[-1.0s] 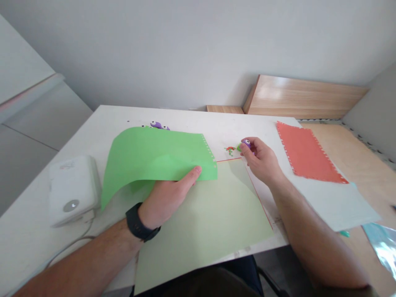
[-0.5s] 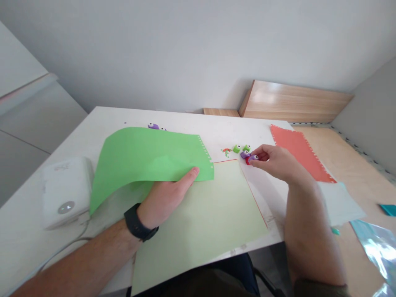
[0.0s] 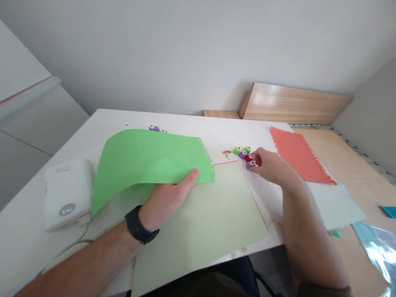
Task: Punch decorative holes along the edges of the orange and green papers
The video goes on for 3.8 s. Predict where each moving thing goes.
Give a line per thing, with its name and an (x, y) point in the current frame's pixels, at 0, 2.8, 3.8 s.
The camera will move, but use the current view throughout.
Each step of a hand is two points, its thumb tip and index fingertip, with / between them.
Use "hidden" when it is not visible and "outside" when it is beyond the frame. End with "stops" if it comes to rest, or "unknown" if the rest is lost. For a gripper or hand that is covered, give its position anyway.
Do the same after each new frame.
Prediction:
bright green paper sheet: (152, 159) hidden (141, 153)
right hand: (254, 167)/(256, 162) (171, 143)/(168, 140) (220, 158)/(214, 163)

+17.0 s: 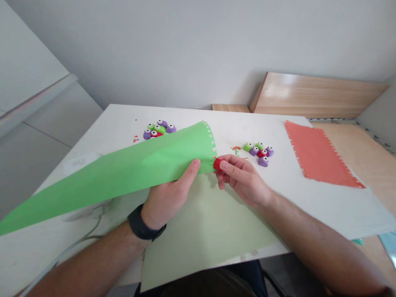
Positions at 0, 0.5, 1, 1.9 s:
right hand: (222, 164)/(217, 164) (222, 165)/(217, 165) (219, 169)/(217, 167) (215, 173)/(220, 173)

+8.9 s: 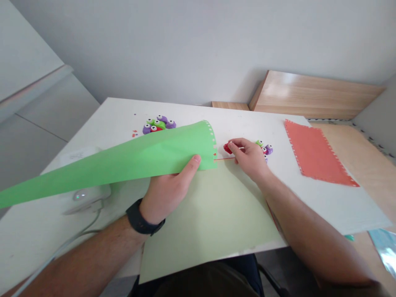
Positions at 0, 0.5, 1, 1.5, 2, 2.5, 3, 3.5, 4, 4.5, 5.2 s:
bright green paper sheet: (129, 160) (129, 160) (129, 161) (130, 160) (129, 161) (140, 163) (151, 165) (154, 168) stops
red craft punch: (228, 148) (231, 147) (228, 147) (230, 145) (228, 148) (228, 149) (228, 151) (225, 156) (222, 160) (220, 162) (219, 162)
right hand: (230, 143)/(228, 145) (234, 138)/(229, 149) (228, 147)/(225, 145) (230, 145)/(228, 142) (231, 141)/(228, 146) (232, 142)/(229, 147) (232, 143)/(228, 148) (231, 147)/(226, 154) (226, 151)/(222, 159) (223, 153)/(220, 161) (220, 154)/(218, 162)

